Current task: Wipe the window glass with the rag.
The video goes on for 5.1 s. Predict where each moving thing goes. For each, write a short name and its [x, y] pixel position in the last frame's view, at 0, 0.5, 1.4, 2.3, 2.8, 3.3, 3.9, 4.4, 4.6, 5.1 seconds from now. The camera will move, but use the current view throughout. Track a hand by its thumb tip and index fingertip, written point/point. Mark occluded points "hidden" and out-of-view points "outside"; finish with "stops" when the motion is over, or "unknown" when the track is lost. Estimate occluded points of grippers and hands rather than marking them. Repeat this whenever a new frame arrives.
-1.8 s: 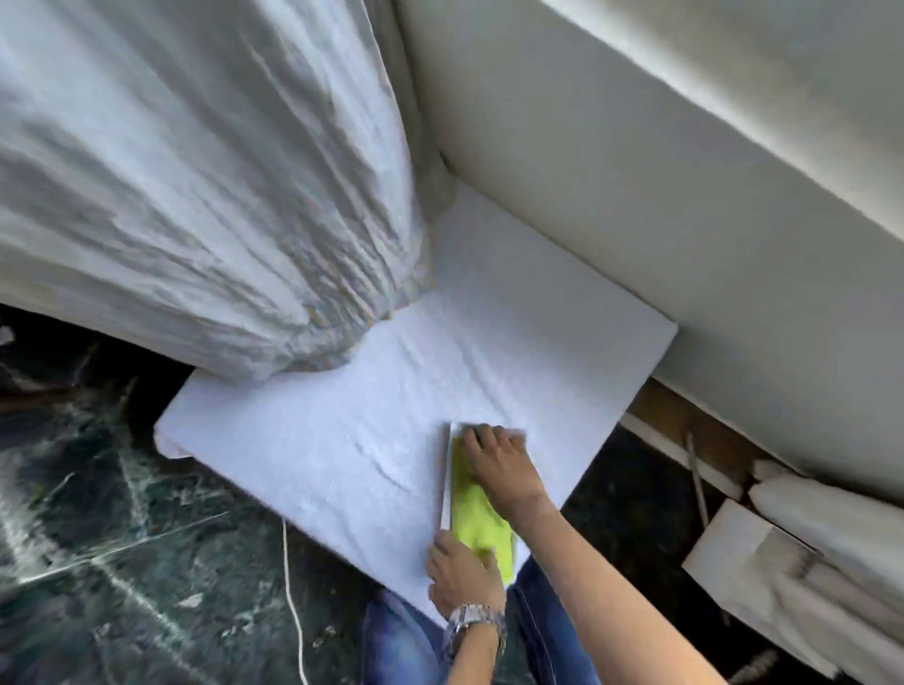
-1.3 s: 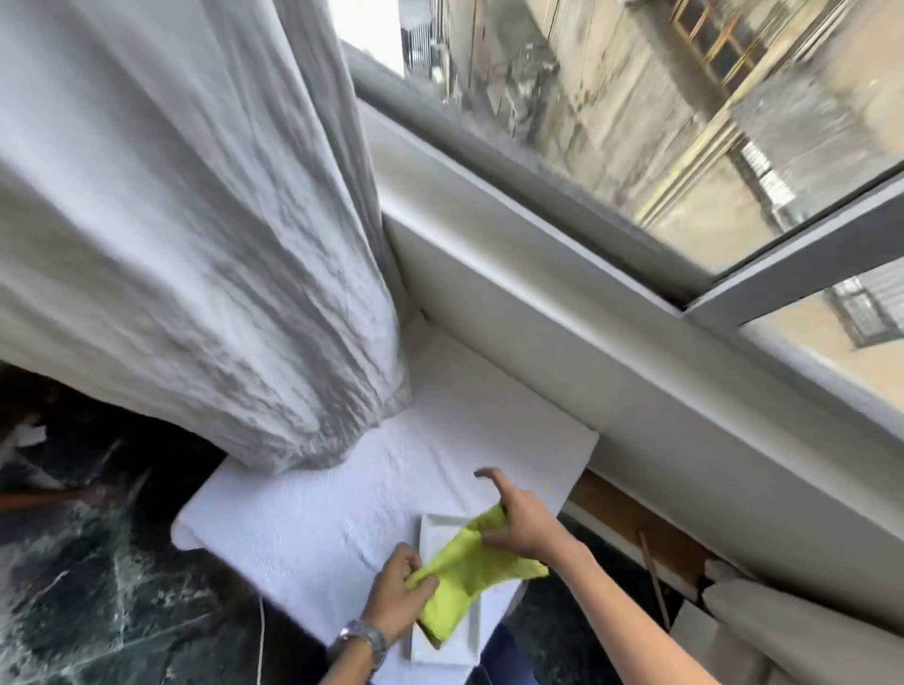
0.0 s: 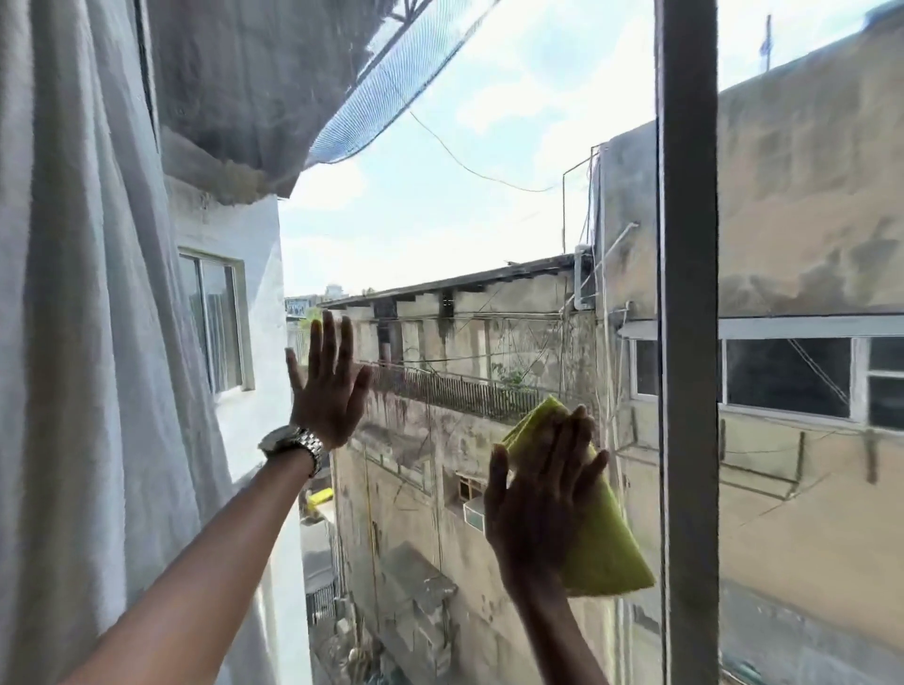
yellow-green rag: [572, 501] [478, 512] [507, 454] [443, 559] [454, 499] [502, 440] [496, 495] [452, 447] [453, 484] [437, 443]
left hand: [365, 365]/[342, 318] [344, 370]/[337, 329] [336, 378]/[331, 334] [335, 375]/[329, 334] [337, 376]/[328, 333] [347, 423]/[325, 387] stops
right hand: [511, 446]/[560, 417] [396, 512]/[393, 465] [474, 446]/[443, 425] [404, 549]/[400, 545] [422, 479]/[407, 460] [468, 412]/[452, 381] [485, 471]/[472, 434] [403, 425]/[414, 383] [412, 468]/[417, 424] [402, 415]/[423, 375]

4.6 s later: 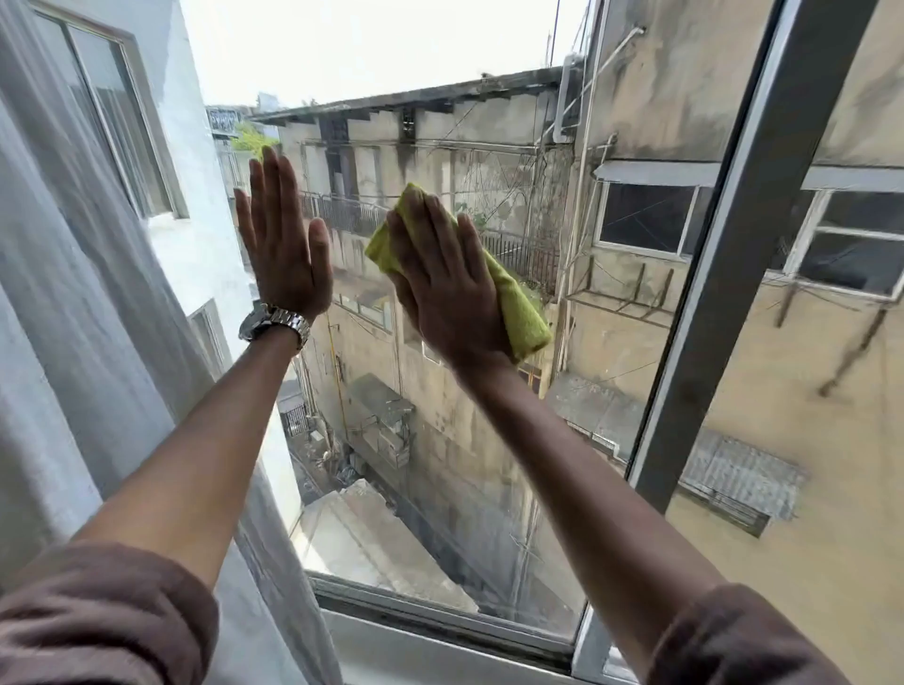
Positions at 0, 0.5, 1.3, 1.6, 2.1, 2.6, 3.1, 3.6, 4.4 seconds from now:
yellow-green rag: [456, 275] [439, 227] [415, 190] [501, 245] [425, 194] [435, 154] [534, 275] [424, 259] [483, 210]
right hand: [397, 268]/[404, 214] [385, 199]/[412, 145] [347, 165]/[366, 99] [437, 234]/[445, 169] [356, 194]/[342, 126] [361, 141]/[367, 63] [474, 264]/[481, 207] [363, 250]/[367, 188] [420, 191]/[438, 117]

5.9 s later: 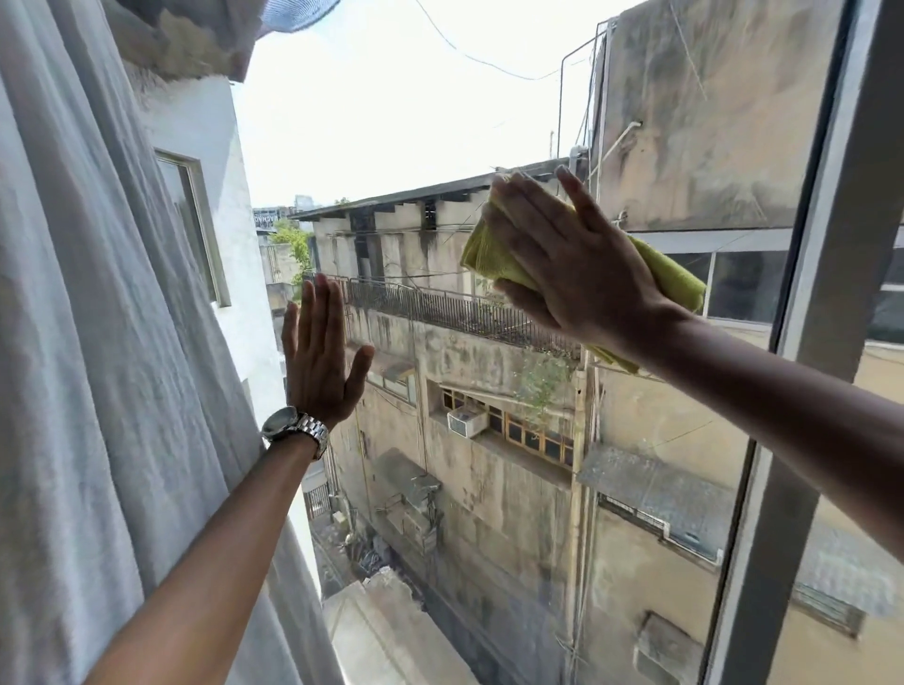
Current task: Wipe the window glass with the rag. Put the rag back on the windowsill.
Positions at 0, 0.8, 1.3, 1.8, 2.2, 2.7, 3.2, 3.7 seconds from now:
yellow-green rag: [582, 271] [517, 531] [649, 144] [557, 442] [505, 612] outside outside outside
left hand: [363, 336]/[326, 284] [349, 340]/[325, 288] [355, 340]/[327, 288] [358, 341]/[326, 293] [400, 485]/[391, 441] outside/[512, 680] outside outside
right hand: [499, 272]/[497, 194] [498, 557]/[458, 506] [589, 91]/[643, 18] unknown

